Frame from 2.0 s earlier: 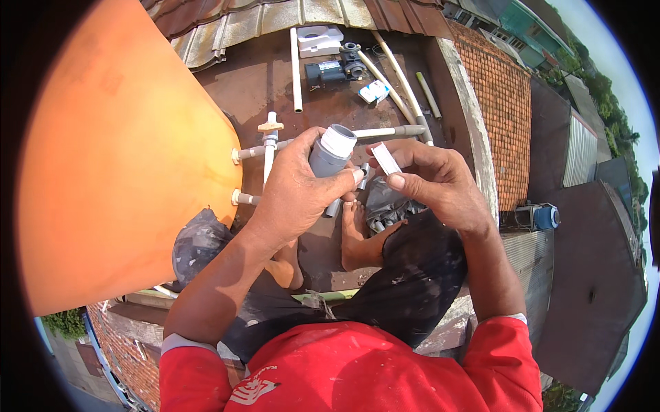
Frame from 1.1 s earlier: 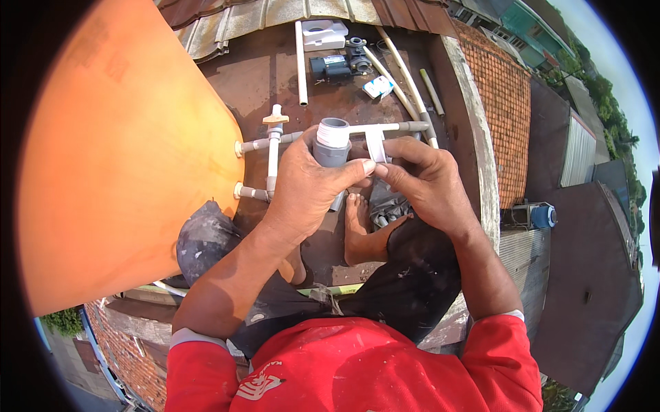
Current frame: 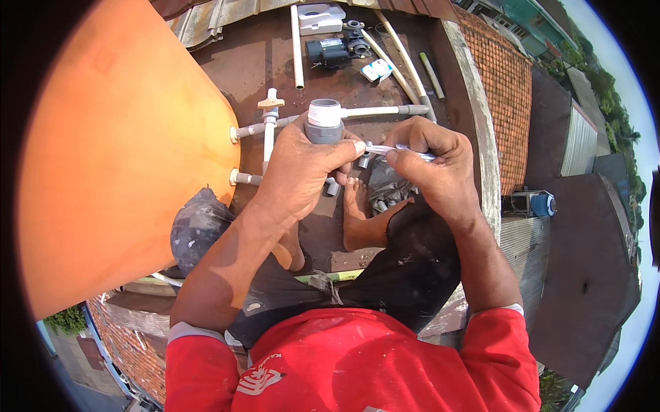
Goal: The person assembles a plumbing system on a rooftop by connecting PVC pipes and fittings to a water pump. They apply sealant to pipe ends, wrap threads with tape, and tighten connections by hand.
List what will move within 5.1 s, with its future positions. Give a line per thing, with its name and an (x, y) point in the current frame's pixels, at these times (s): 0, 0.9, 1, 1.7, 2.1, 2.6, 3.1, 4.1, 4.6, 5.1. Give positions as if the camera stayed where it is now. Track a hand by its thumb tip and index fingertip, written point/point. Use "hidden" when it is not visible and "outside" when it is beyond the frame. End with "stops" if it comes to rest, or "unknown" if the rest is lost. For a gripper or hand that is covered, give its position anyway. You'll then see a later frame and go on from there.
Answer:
gray threaded PVC adapter: (324, 124) (363, 144) (359, 140) (370, 160) (376, 173) (346, 139) (368, 161) (370, 163) (352, 147) (361, 153)
white thread seal tape roll: (410, 154) (417, 144) (413, 147) (396, 122) (401, 120) (391, 184) (386, 99) (398, 103) (392, 163) (409, 194)
left hand: (360, 149)/(350, 134) (347, 132)/(370, 120) (343, 130)/(363, 116) (373, 179)/(376, 138) (379, 194)/(383, 145) (354, 156)/(357, 120) (366, 181)/(373, 132) (366, 186)/(374, 135) (358, 164)/(369, 123) (365, 173)/(372, 132)
right hand: (396, 155)/(410, 162) (394, 143)/(400, 152) (392, 151)/(399, 155) (405, 130)/(384, 128) (407, 112)/(388, 119) (395, 211)/(391, 197) (389, 102)/(375, 106) (397, 111)/(381, 105) (394, 166)/(383, 163) (410, 223)/(394, 191)

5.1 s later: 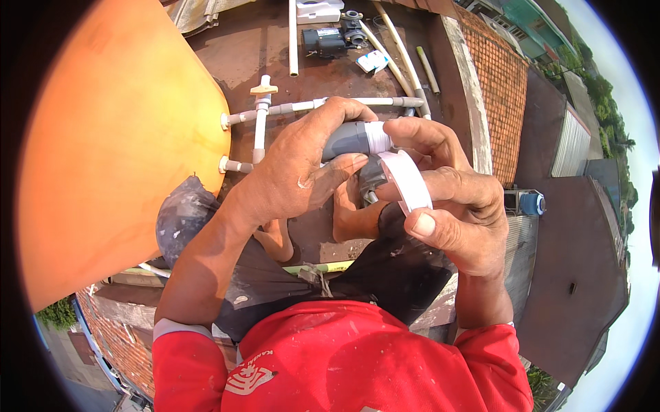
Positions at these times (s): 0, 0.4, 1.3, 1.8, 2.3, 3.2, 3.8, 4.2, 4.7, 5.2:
gray threaded PVC adapter: (356, 139) (362, 153) (361, 152) (338, 127) (364, 155) (363, 156) (341, 135) (362, 156) (346, 141) (352, 140)
white thread seal tape roll: (406, 181) (390, 91) (406, 102) (375, 141) (410, 110) (410, 129) (384, 181) (401, 102) (385, 178) (386, 108)
left hand: (359, 160)/(368, 119) (356, 169)/(363, 119) (358, 171)/(367, 122) (351, 147)/(364, 104) (362, 177)/(373, 128) (358, 172)/(373, 127) (346, 155)/(364, 115) (356, 176)/(368, 123) (352, 157)/(367, 118) (359, 164)/(359, 120)
right hand: (407, 212)/(391, 178) (386, 94)/(375, 96) (403, 126)/(386, 102) (384, 160)/(372, 155) (413, 117)/(386, 109) (412, 140)/(388, 131) (382, 202)/(375, 192) (409, 88)/(381, 103) (386, 202)/(376, 189) (395, 113)/(375, 130)

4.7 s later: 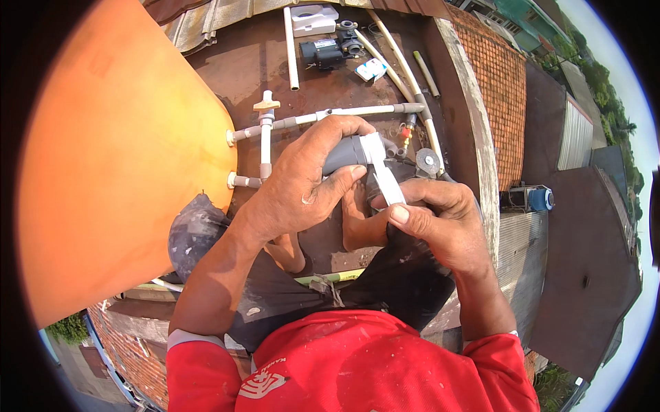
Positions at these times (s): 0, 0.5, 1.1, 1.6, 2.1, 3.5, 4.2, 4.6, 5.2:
gray threaded PVC adapter: (352, 152) (357, 152) (377, 143) (322, 94) (359, 97) (357, 62) stops
white thread seal tape roll: (390, 187) (384, 118) (391, 127) (389, 134) hidden (364, 166) stops
left hand: (358, 168)/(371, 129) (365, 174)/(362, 131) (385, 161)/(387, 119) (342, 94)/(331, 82) (368, 90)/(358, 87) (357, 53)/(357, 62) (357, 54)/(363, 62) (355, 54)/(357, 63) (328, 69)/(329, 44)
right hand: (393, 210)/(383, 198) (397, 122)/(379, 140) (399, 145)/(402, 137) (400, 147)/(400, 142) (377, 150)/(390, 138) (363, 60)/(354, 70) (365, 60)/(353, 68) (364, 60)/(356, 68) (350, 56)/(359, 66)

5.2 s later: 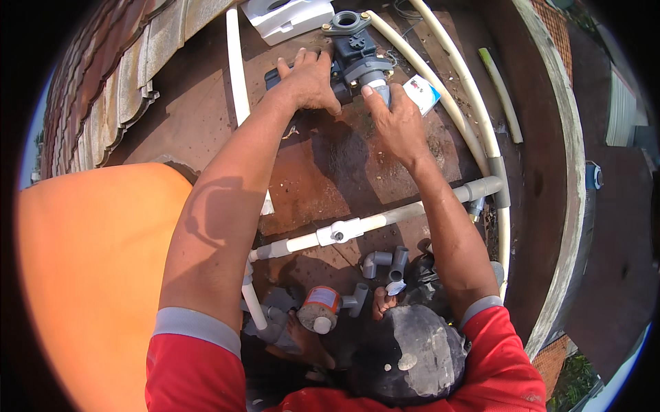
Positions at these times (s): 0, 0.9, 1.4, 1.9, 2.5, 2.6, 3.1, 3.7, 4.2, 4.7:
gray threaded PVC adapter: (377, 92) (375, 92) (374, 88) (377, 95) (373, 89) (376, 90) (375, 93) (376, 94) (376, 109) (376, 124)
left hand: (328, 109)/(323, 53) (332, 107)/(323, 57) (324, 114)/(322, 51) (322, 113)/(327, 49) (322, 112)/(322, 49) (323, 110)/(320, 48) (325, 111)/(323, 52) (328, 113)/(324, 51) (335, 119)/(325, 67) (336, 122)/(321, 77)
right hand: (361, 91)/(384, 99) (357, 93)/(374, 101) (352, 96)/(379, 98) (361, 103)/(388, 98) (360, 104)/(384, 99) (359, 104)/(375, 100) (355, 97)/(364, 102) (360, 103)/(378, 97) (355, 115)/(363, 120) (355, 125)/(363, 130)

